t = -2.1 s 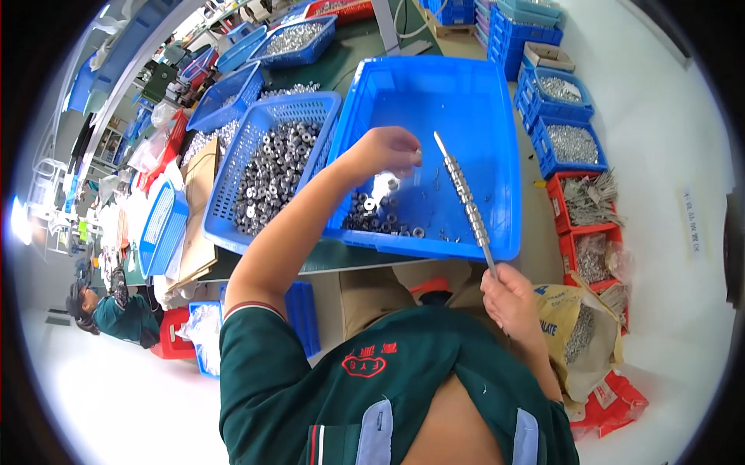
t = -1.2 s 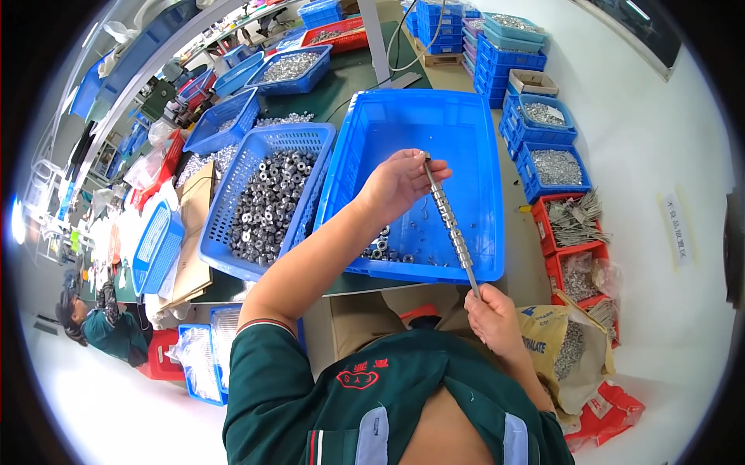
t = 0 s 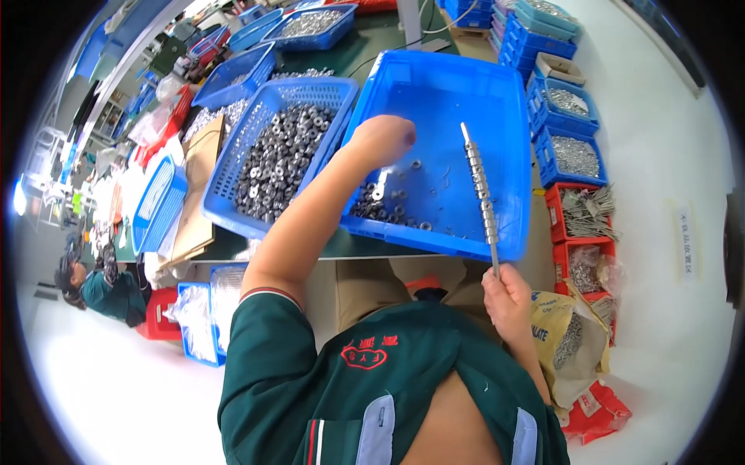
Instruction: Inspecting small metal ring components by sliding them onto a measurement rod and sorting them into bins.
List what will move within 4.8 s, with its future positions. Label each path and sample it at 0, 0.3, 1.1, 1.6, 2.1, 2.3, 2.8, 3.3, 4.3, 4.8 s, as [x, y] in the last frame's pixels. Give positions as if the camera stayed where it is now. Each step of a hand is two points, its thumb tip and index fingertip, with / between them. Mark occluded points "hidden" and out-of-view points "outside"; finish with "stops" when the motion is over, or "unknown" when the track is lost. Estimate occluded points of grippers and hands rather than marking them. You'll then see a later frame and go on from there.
long metal measuring rod: [487, 209] [483, 213] [467, 211] [462, 218] [448, 211] [423, 201] [361, 192] [303, 196] [478, 192] [493, 215]
small metal ring: [470, 146] [464, 148] [441, 154] [434, 158] [415, 147] [383, 139] [309, 139] hidden hidden hidden
small metal ring: hidden hidden [429, 129] [424, 134] [405, 124] [370, 119] [309, 128] hidden hidden hidden
small metal ring: hidden hidden hidden hidden hidden hidden hidden hidden [397, 167] [421, 150]
left hand: [408, 150]/[408, 142] [400, 178]/[395, 169] [423, 125]/[433, 126] [420, 125]/[425, 127] [396, 120]/[410, 119] [357, 117]/[376, 113] [291, 127]/[306, 120] [302, 196]/[304, 181] [358, 146]/[365, 134] [417, 170]/[416, 159]
right hand: [486, 276]/[485, 285] [484, 278]/[483, 285] [482, 278]/[484, 287] [479, 283]/[480, 292] [465, 282]/[465, 294] [449, 276]/[451, 291] [397, 244]/[402, 261] [294, 204]/[303, 215] [484, 261]/[483, 268] [497, 291]/[497, 295]

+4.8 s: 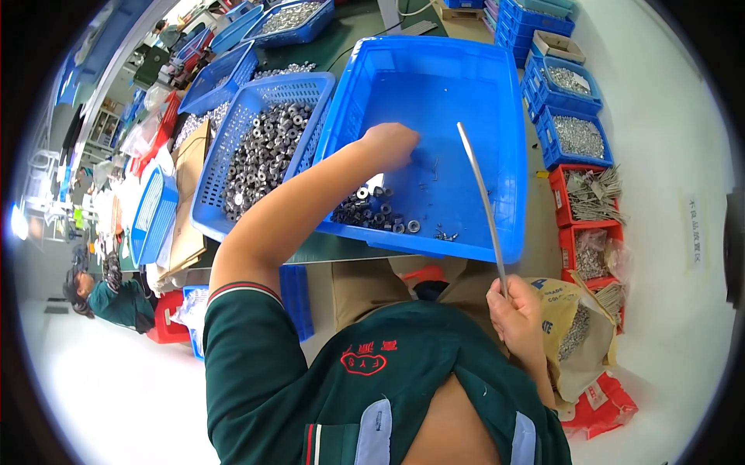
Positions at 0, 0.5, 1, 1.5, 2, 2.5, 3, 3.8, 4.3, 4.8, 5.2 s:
long metal measuring rod: [488, 212] [472, 218] [467, 223] [471, 204] [473, 213] [473, 210] [468, 214] [469, 204] [478, 213] [468, 211] [463, 208]
small metal ring: [404, 144] [429, 124] [426, 124] [473, 211] [476, 223] [475, 219] [470, 223] [470, 213] [480, 223] [472, 227] [467, 224]
small metal ring: hidden hidden hidden hidden hidden [419, 168] [422, 122] [468, 202] [478, 214] [470, 218] [465, 216]
small metal ring: hidden hidden hidden hidden hidden hidden hidden hidden hidden [421, 129] [428, 116]
left hand: [408, 162]/[407, 149] [425, 112]/[436, 120] [423, 112]/[430, 117] [458, 203]/[472, 179] [387, 198]/[387, 186] [417, 169]/[419, 160] [417, 117]/[429, 117] [463, 203]/[473, 195] [405, 171]/[405, 158] [421, 122]/[418, 123] [420, 107]/[428, 112]
right hand: [492, 294]/[492, 298] [490, 288]/[481, 299] [486, 294]/[479, 304] [488, 272]/[478, 285] [489, 279]/[482, 292] [487, 277]/[480, 289] [488, 277]/[482, 290] [481, 276]/[474, 289] [489, 277]/[482, 289] [484, 279]/[479, 292] [476, 280]/[473, 291]

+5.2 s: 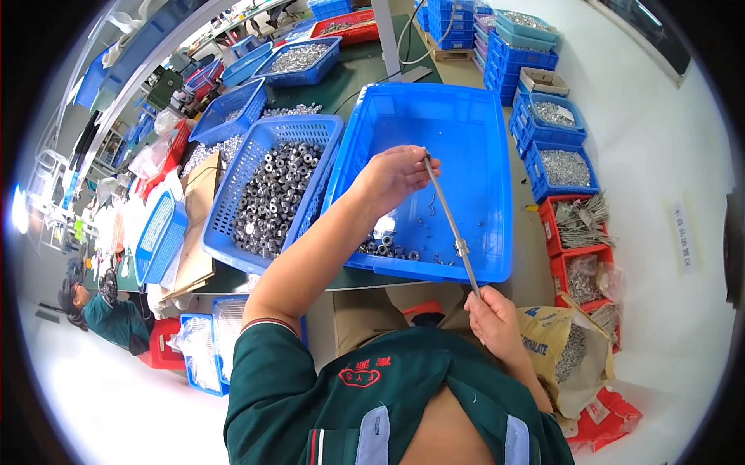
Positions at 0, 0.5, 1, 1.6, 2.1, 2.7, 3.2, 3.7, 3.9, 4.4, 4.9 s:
long metal measuring rod: [458, 237] [462, 239] [462, 240] [464, 223] [459, 222] [463, 247] [459, 244] [454, 251] [454, 248] [472, 242] [476, 251]
small metal ring: [462, 251] [467, 254] [467, 253] [467, 233] [463, 233] [470, 262] [467, 261] [463, 267] [463, 265] [479, 260] [486, 277]
small metal ring: [460, 244] [465, 247] [464, 245] [464, 226] [461, 226] [468, 255] [463, 254] [460, 261] [460, 259] [476, 252] [484, 270]
small metal ring: [426, 156] [426, 160] [425, 159] [458, 202] [458, 217] [464, 247] [460, 246] [456, 254] [456, 251] [474, 244] [481, 262]
small metal ring: hidden hidden hidden hidden hidden hidden hidden [408, 175] [433, 208] [471, 237] [477, 253]
left hand: [419, 148]/[426, 152] [419, 155]/[423, 155] [421, 159]/[426, 157] [452, 197]/[463, 192] [447, 212]/[468, 199] [388, 246]/[388, 236] [407, 189]/[412, 185] [408, 166]/[415, 171] [432, 200]/[438, 202] [398, 220]/[408, 206] [376, 254]/[397, 255]
right hand: [472, 300]/[470, 311] [477, 304]/[475, 314] [479, 304]/[473, 316] [485, 284]/[473, 300] [483, 280]/[472, 296] [483, 305]/[479, 315] [483, 305]/[478, 315] [482, 308]/[479, 320] [479, 310]/[476, 323] [488, 305]/[485, 315] [492, 317]/[489, 323]

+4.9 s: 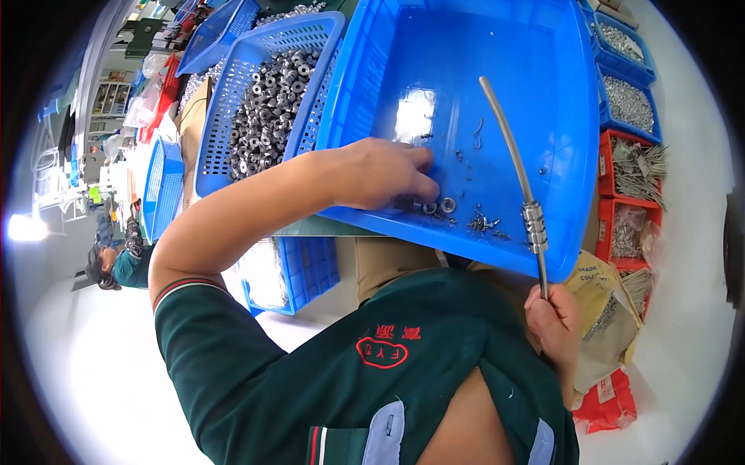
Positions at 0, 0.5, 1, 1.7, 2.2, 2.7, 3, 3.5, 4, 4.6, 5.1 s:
long metal measuring rod: [531, 207] [525, 212] [527, 210] [523, 201] [525, 199] [528, 189] [513, 191] [517, 195] [531, 197] [536, 196] [521, 198]
small metal ring: [538, 245] [535, 256] [535, 252] [531, 242] [532, 235] [533, 219] [521, 222] [524, 221] [533, 214] [539, 216] [527, 225]
small metal ring: [537, 235] [532, 244] [533, 239] [529, 230] [530, 223] [532, 207] [518, 212] [521, 211] [532, 203] [537, 205] [525, 215]
small metal ring: [534, 223] [530, 233] [531, 226] [527, 218] [528, 212] [530, 196] [516, 202] [518, 200] [530, 192] [537, 194] [522, 205]
small metal ring: [532, 210] [527, 220] [528, 214] [524, 205] [525, 199] [527, 184] [513, 190] [514, 189] [529, 180] [535, 182] [520, 193]
small metal ring: hidden hidden hidden hidden hidden hidden [457, 67] [470, 94] [526, 167] [533, 169] [516, 182]
left hand: [398, 194]/[426, 195] [415, 179]/[438, 174] [410, 154]/[430, 153] [406, 145]/[425, 138] [406, 103]/[409, 93] [418, 92]/[421, 81] [446, 59]/[468, 59] [475, 89]/[482, 89] [477, 132]/[491, 115] [443, 120]/[435, 106] [448, 57]/[462, 67]
right hand: [533, 301]/[528, 306] [532, 307]/[527, 312] [531, 305]/[526, 310] [531, 297]/[525, 302] [531, 291]/[524, 297] [531, 282]/[526, 289] [528, 281]/[522, 292] [531, 281]/[524, 294] [532, 278]/[523, 291] [536, 276]/[527, 290] [530, 284]/[524, 295]

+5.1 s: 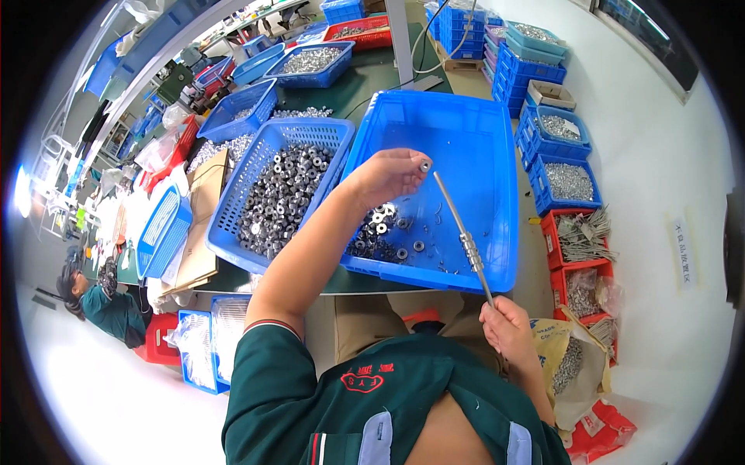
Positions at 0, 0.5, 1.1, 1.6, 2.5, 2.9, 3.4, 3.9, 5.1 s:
small metal ring: [425, 166] [425, 176] [456, 223] [469, 224] [466, 228] [465, 229] [457, 232] [466, 222] [461, 232]
small metal ring: hidden hidden hidden hidden [422, 172] [432, 170] [437, 197] [463, 215] [456, 225]
left hand: [420, 156]/[428, 163] [427, 173]/[430, 175] [451, 222]/[462, 219] [402, 219]/[405, 213] [423, 182]/[427, 167] [428, 166]/[434, 164] [437, 191]/[442, 189] [428, 209]/[434, 202] [423, 161]/[430, 166]

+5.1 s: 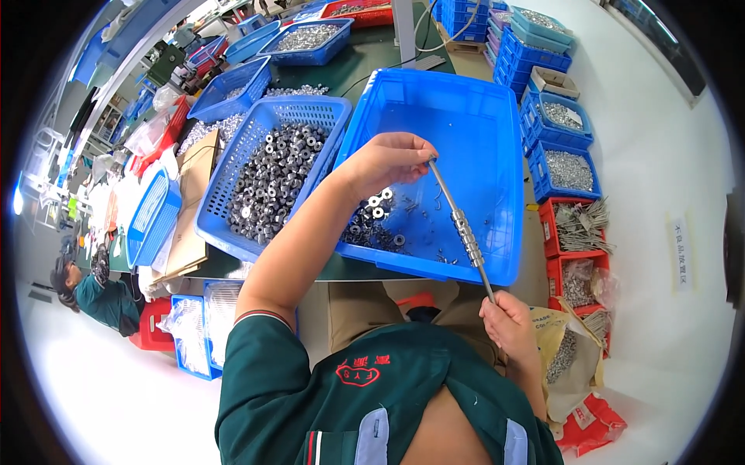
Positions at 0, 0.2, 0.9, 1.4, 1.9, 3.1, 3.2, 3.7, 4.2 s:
long metal measuring rod: [469, 241] [466, 242] [484, 247] [481, 250] [480, 248] [475, 244] [475, 244] [471, 245] [467, 247]
small metal ring: [477, 262] [476, 264] [490, 267] [488, 272] [487, 269] [482, 266] [482, 266] [478, 268] [475, 269]
small metal ring: [462, 223] [459, 227] [478, 226] [475, 231] [473, 228] [469, 227] [469, 227] [464, 229] [459, 231]
small metal ring: [458, 215] [454, 219] [474, 217] [470, 222] [470, 219] [466, 219] [466, 219] [461, 221] [456, 222]
small metal ring: [430, 158] [424, 164] [471, 208] [467, 213] [467, 210] [463, 210] [463, 210] [457, 212] [451, 214]
small metal ring: hidden hidden hidden hidden hidden [432, 163] [432, 164] [434, 164] [434, 178]
left hand: [426, 148]/[433, 153] [426, 158]/[431, 159] [411, 225]/[417, 214] [402, 229]/[408, 223] [415, 215]/[415, 206] [428, 153]/[436, 154] [429, 153]/[438, 154] [436, 155]/[444, 149] [438, 176]/[444, 155]

